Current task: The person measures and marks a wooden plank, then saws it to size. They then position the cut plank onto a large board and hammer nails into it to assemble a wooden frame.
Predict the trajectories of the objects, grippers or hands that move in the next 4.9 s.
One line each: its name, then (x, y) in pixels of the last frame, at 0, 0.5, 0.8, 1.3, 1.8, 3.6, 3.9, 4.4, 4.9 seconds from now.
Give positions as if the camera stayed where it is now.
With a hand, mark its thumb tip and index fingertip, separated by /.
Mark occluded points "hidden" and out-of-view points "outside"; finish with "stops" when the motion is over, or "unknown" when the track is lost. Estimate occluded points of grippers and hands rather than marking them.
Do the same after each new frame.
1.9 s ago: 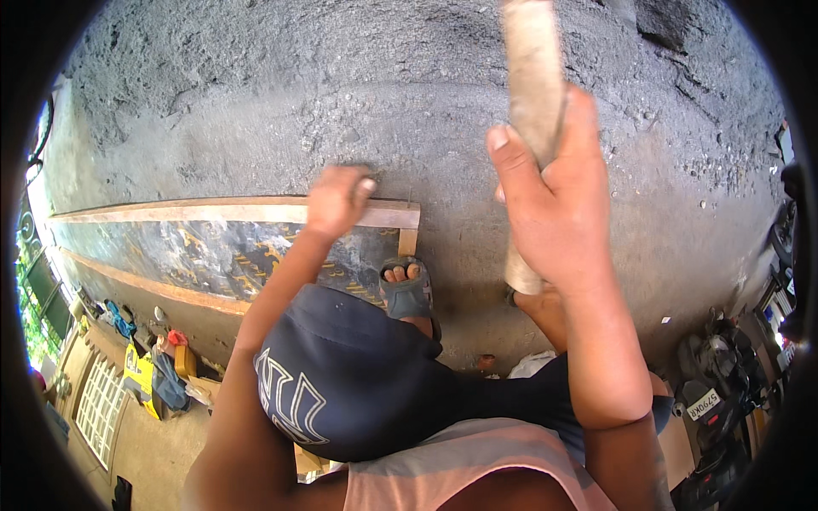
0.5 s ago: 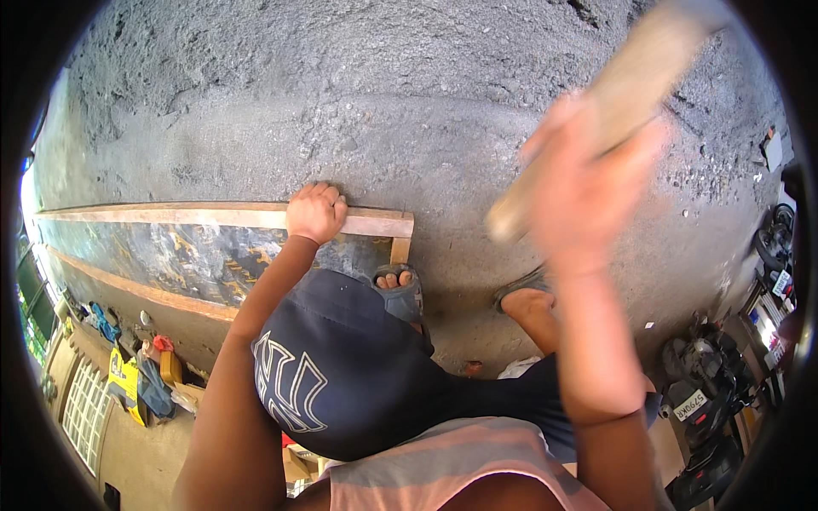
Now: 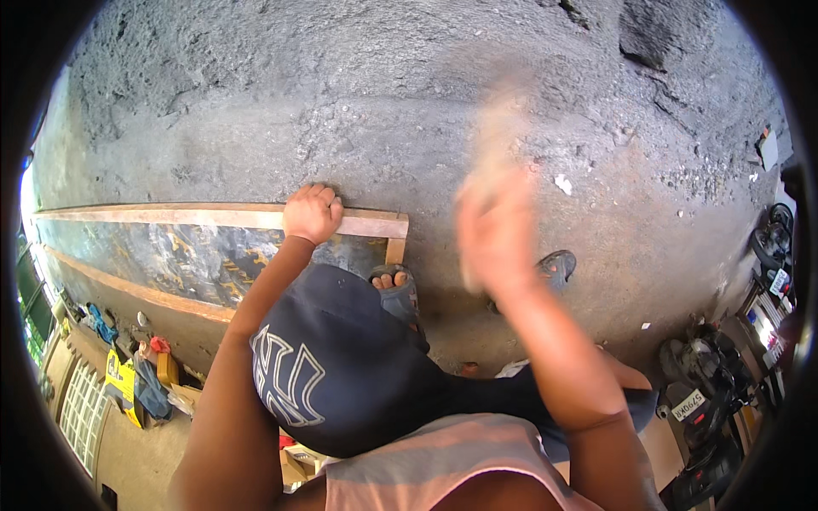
claw hammer with wooden handle: (496, 160) (448, 249) (619, 65) (535, 144) (437, 247) (701, 341) (743, 278) outside (128, 291)
small metal nail: hidden hidden hidden hidden hidden hidden hidden (497, 448) (521, 437)
left hand: (336, 201)/(327, 205) (336, 202)/(328, 205) (332, 205)/(324, 208) (334, 200)/(327, 202) (333, 206)/(326, 207) (434, 478)/(429, 470) (525, 460)/(521, 453) (485, 449)/(498, 439) (415, 456)/(432, 431)
right hand: (469, 187)/(496, 156) (443, 263)/(454, 239) (511, 106)/(516, 107) (521, 68)/(524, 38) (436, 254)/(441, 241) (696, 353)/(694, 346) (738, 305)/(747, 268) outside (109, 286)/(116, 279)

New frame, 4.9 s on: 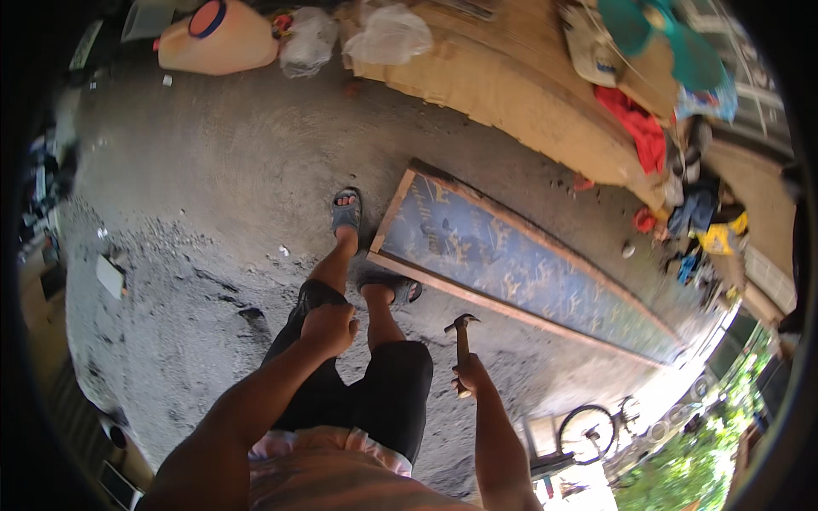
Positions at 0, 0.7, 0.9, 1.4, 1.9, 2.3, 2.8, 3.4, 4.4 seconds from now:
claw hammer with wooden handle: (463, 354) (499, 214) (493, 190) (494, 191) (489, 192) stops
small metal nail: (310, 225) (264, 256) (334, 190) hidden hidden hidden (431, 132) (435, 141) (435, 143)
left hand: (356, 322)/(349, 314) (287, 278)/(284, 277) (340, 218)/(332, 212) (410, 185)/(401, 181) (412, 187)/(404, 186) (406, 158)/(406, 160) (401, 153)/(400, 150) (417, 157)/(413, 164) (416, 164)/(411, 165)
right hand: (452, 367)/(461, 360) (498, 234)/(508, 225) (494, 203)/(503, 198) (498, 210)/(507, 204) (487, 212)/(500, 206) (488, 214)/(499, 209) (489, 207)/(498, 202) (492, 209)/(499, 203) (475, 192)/(485, 189)

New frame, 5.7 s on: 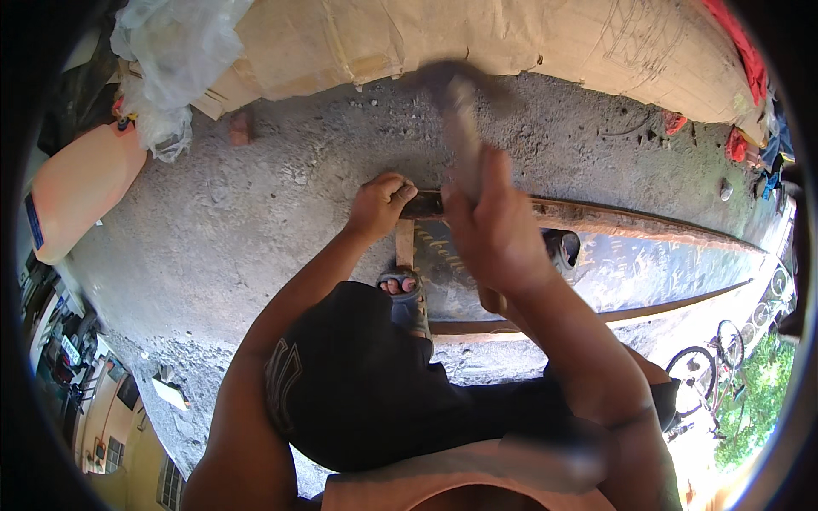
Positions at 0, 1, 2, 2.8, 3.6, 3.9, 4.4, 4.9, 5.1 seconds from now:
claw hammer with wooden handle: (473, 172) (461, 203) (495, 117) (470, 183) (466, 235) (581, 64) (472, 216) (591, 189) (656, 294)
left hand: (411, 190)/(407, 188) (366, 226)/(359, 203) (404, 298)/(399, 281) (405, 302)/(399, 284) (409, 302)/(403, 281) (408, 303)/(401, 282) (409, 301)/(402, 279) (407, 316)/(391, 296) (401, 378)/(389, 375)
right hand: (447, 197)/(472, 175) (455, 210)/(472, 189) (474, 130)/(496, 118) (459, 188)/(475, 167) (462, 237)/(472, 231) (489, 85)/(515, 56) (448, 227)/(473, 192) (585, 204)/(598, 191) (648, 306)/(661, 294)

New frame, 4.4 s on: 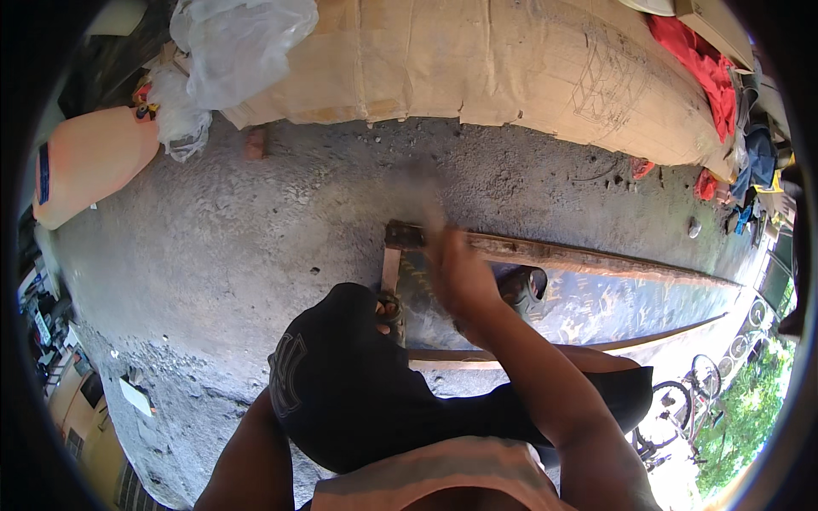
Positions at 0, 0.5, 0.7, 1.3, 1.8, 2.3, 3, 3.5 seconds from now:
claw hammer with wooden handle: (447, 245) (556, 224) (621, 319) hidden hidden (489, 488) (516, 488) (547, 475)
left hand: (386, 328)/(380, 306) (384, 340)/(369, 321) (376, 402)/(364, 399) (308, 459)/(314, 453) outside/(314, 482) outside/(325, 476) (290, 467)/(262, 441) (566, 510)/(549, 480)
right hand: (426, 254)/(449, 224) (549, 237)/(562, 226) (614, 329)/(626, 318) (591, 472)/(606, 456) (561, 504)/(589, 482) (460, 477)/(482, 466) (516, 489)/(506, 484) (534, 489)/(537, 478)

